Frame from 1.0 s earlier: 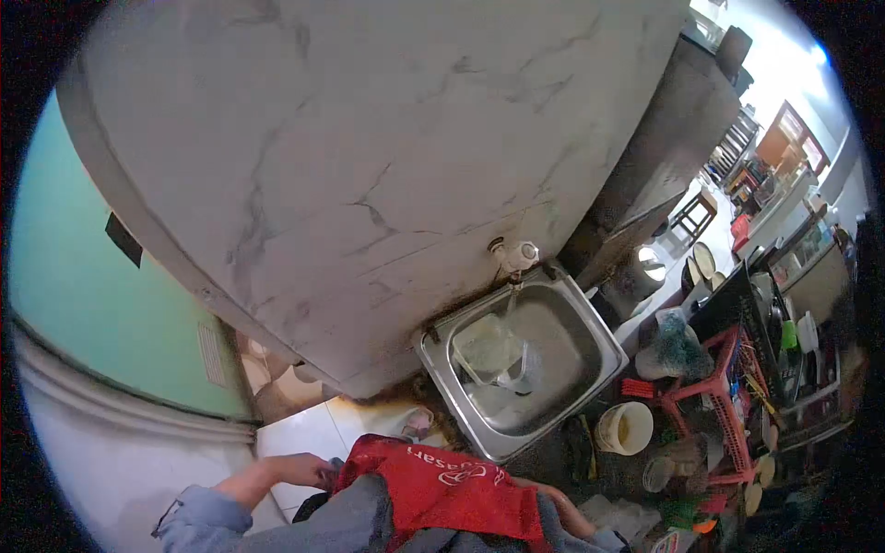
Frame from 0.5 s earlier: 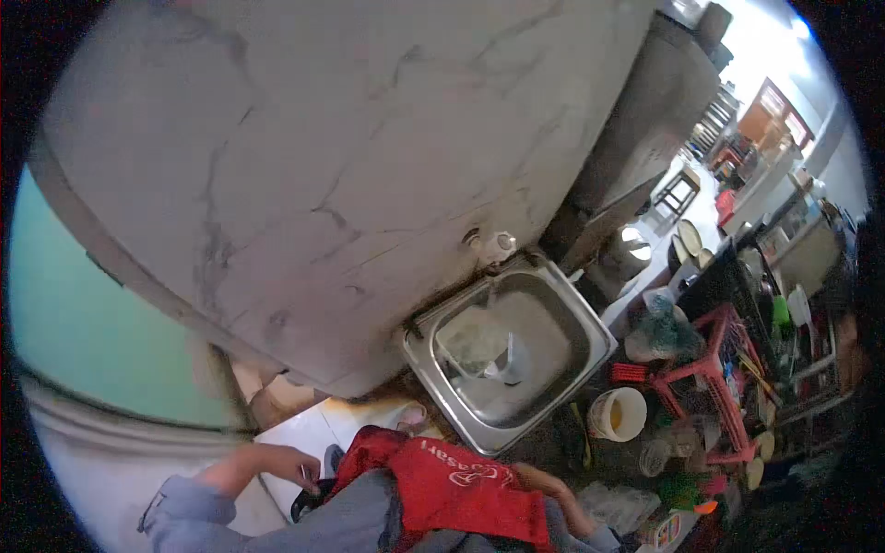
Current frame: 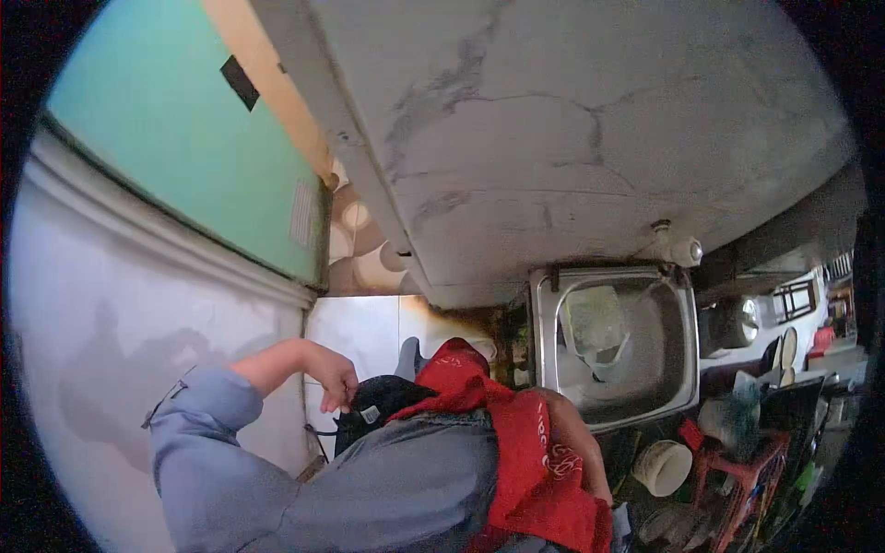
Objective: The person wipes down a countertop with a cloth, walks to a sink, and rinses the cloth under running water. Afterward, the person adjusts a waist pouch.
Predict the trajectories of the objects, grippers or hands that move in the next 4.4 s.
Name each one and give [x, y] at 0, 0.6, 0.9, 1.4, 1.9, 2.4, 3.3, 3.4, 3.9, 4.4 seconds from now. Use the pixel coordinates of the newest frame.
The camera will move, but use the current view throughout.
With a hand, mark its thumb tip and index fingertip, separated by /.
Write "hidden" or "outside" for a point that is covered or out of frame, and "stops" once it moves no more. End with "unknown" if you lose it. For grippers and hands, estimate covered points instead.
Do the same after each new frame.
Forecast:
left hand: [345, 411]/[340, 411] [337, 443]/[332, 434] [333, 439]/[335, 435] [331, 443]/[332, 436] [319, 454]/[316, 448] [316, 457]/[318, 454] [321, 439]/[317, 444] [324, 437]/[321, 443] [329, 429]/[326, 437] [328, 425]/[328, 432]
right hand: [534, 408]/[520, 391] [403, 394]/[397, 378] [379, 420]/[375, 412] [374, 420]/[368, 417] [364, 424]/[347, 431] [360, 433]/[357, 432] [346, 413]/[340, 410] [348, 415]/[341, 414] [361, 416]/[360, 412] [341, 431]/[335, 416]

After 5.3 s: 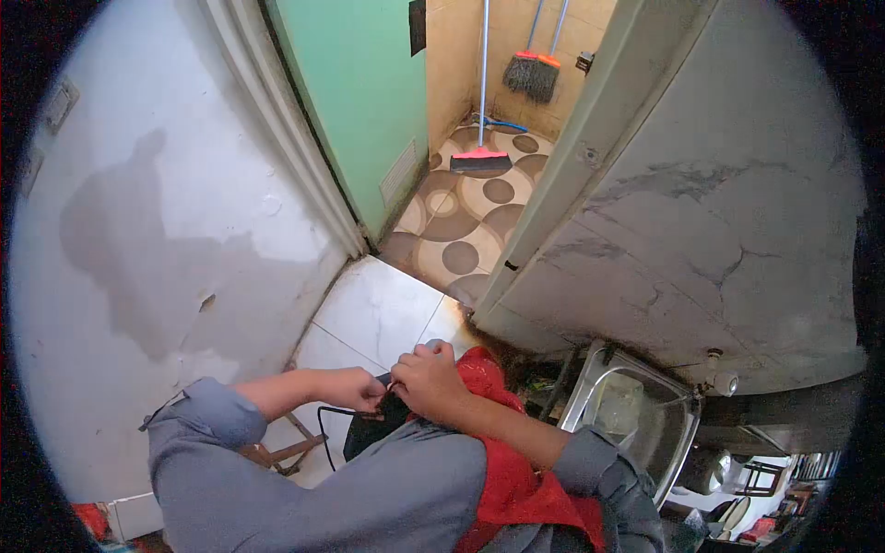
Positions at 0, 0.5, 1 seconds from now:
left hand: [375, 413]/[364, 405] [357, 429]/[345, 418] [386, 368]/[395, 367]
right hand: [398, 387]/[400, 381] [397, 386]/[400, 378] [451, 395]/[450, 380]

